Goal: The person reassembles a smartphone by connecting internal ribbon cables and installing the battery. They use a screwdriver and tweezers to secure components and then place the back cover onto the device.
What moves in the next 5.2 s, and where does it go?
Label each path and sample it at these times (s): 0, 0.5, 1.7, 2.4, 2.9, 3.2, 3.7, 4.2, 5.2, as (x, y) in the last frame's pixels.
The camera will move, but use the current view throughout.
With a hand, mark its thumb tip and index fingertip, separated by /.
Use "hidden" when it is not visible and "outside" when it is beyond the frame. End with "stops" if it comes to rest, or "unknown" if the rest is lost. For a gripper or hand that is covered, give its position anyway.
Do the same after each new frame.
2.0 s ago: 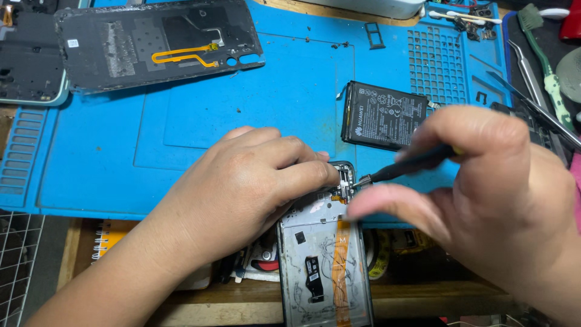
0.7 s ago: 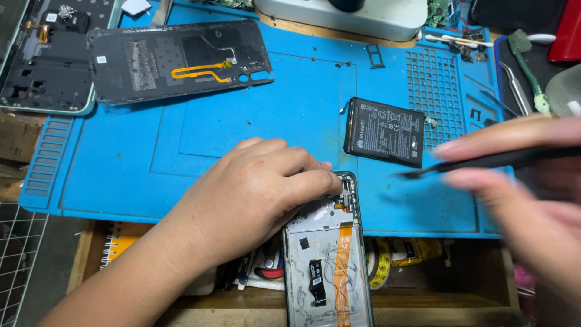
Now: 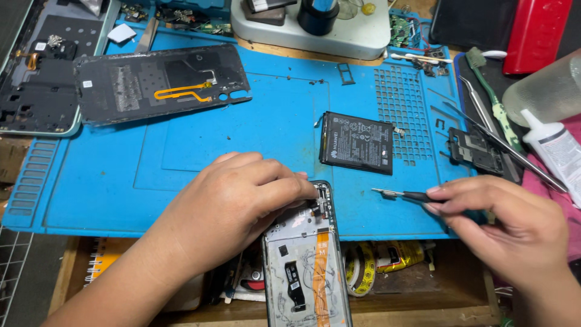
open smartphone body: (302, 259) (300, 261) (347, 226) (320, 204) (314, 210) (314, 212) (317, 215) (315, 213) (312, 197)
left hand: (293, 208)/(310, 194) (290, 208)/(306, 189) (304, 264)/(310, 157) (291, 246)/(278, 154) (287, 255)/(280, 162) (272, 255)/(283, 169) (282, 274)/(298, 212) (293, 242)/(290, 185) (291, 239)/(298, 215)
right hand: (447, 215)/(448, 205) (386, 321)/(359, 321) (429, 244)/(406, 218) (434, 227)/(436, 192) (389, 253)/(400, 181) (377, 264)/(364, 214) (379, 255)/(362, 221) (377, 267)/(364, 226) (316, 266)/(297, 229)

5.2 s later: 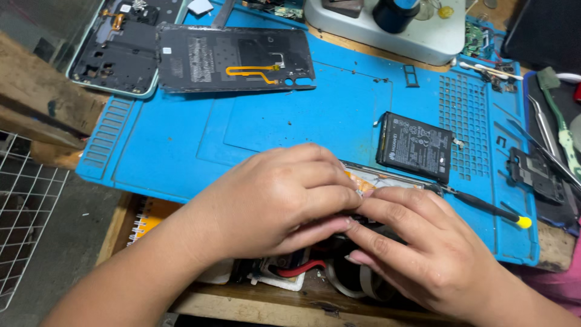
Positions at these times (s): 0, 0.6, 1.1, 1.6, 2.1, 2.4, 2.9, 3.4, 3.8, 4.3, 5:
open smartphone body: (363, 191) (365, 201) (365, 201) (361, 199) (363, 203) (363, 203) (363, 203) (363, 202) (361, 201) (364, 202) (375, 201)
black Huawei battery: (415, 147) (412, 141) (411, 147) (412, 202) (384, 212) (383, 210) (386, 209) (385, 207) (383, 206) (383, 207) (392, 205)
left hand: (338, 228)/(349, 206) (324, 225)/(347, 216) (322, 228)/(348, 221) (320, 227)/(346, 215) (312, 230)/(338, 217) (316, 233)/(332, 216) (316, 229)/(337, 214) (314, 230)/(333, 214) (314, 227)/(331, 213) (314, 226)/(334, 212) (347, 258)/(377, 142)
right hand: (354, 259)/(344, 220) (433, 171)/(413, 145) (416, 167)/(407, 109) (445, 200)/(438, 158) (415, 209)/(383, 175) (415, 208)/(380, 178) (383, 251)/(376, 196) (382, 249)/(378, 194) (382, 246)/(376, 193) (370, 262)/(381, 199) (391, 243)/(393, 200)

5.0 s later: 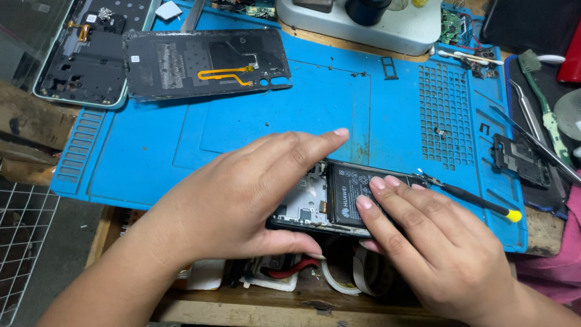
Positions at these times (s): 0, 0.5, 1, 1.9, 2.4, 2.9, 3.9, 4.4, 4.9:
open smartphone body: (347, 198) (347, 186) (359, 184) (362, 179) (365, 181) (367, 188) (368, 169) (347, 133) (335, 128)
black Huawei battery: (368, 200) (363, 179) hidden hidden hidden hidden hidden hidden hidden
left hand: (320, 259)/(339, 137) (292, 197)/(333, 167) (328, 193)/(330, 163) (309, 183)/(321, 157) (317, 188)/(338, 127) (327, 202)/(337, 108) (322, 188)/(334, 118) (344, 200)/(348, 162) (320, 178)/(325, 170)
right hand: (370, 239)/(366, 195) (400, 209)/(378, 177) (396, 214)/(390, 170) (391, 201)/(412, 149) (399, 194)/(407, 163) (393, 215)/(415, 170) (418, 194)/(416, 154) (425, 185)/(428, 142) (511, 169)/(542, 104)

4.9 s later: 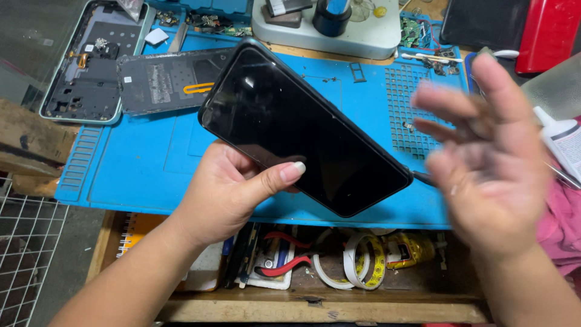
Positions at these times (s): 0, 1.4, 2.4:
open smartphone body: (304, 127) (282, 142) (290, 154)
black plastic motherboard cover: hidden (483, 147) (349, 143)
left hand: (294, 170)/(300, 166) (305, 179)/(245, 81) (284, 155)/(260, 87)
right hand: (446, 147)/(470, 93) (501, 144)/(495, 130) (360, 151)/(365, 117)

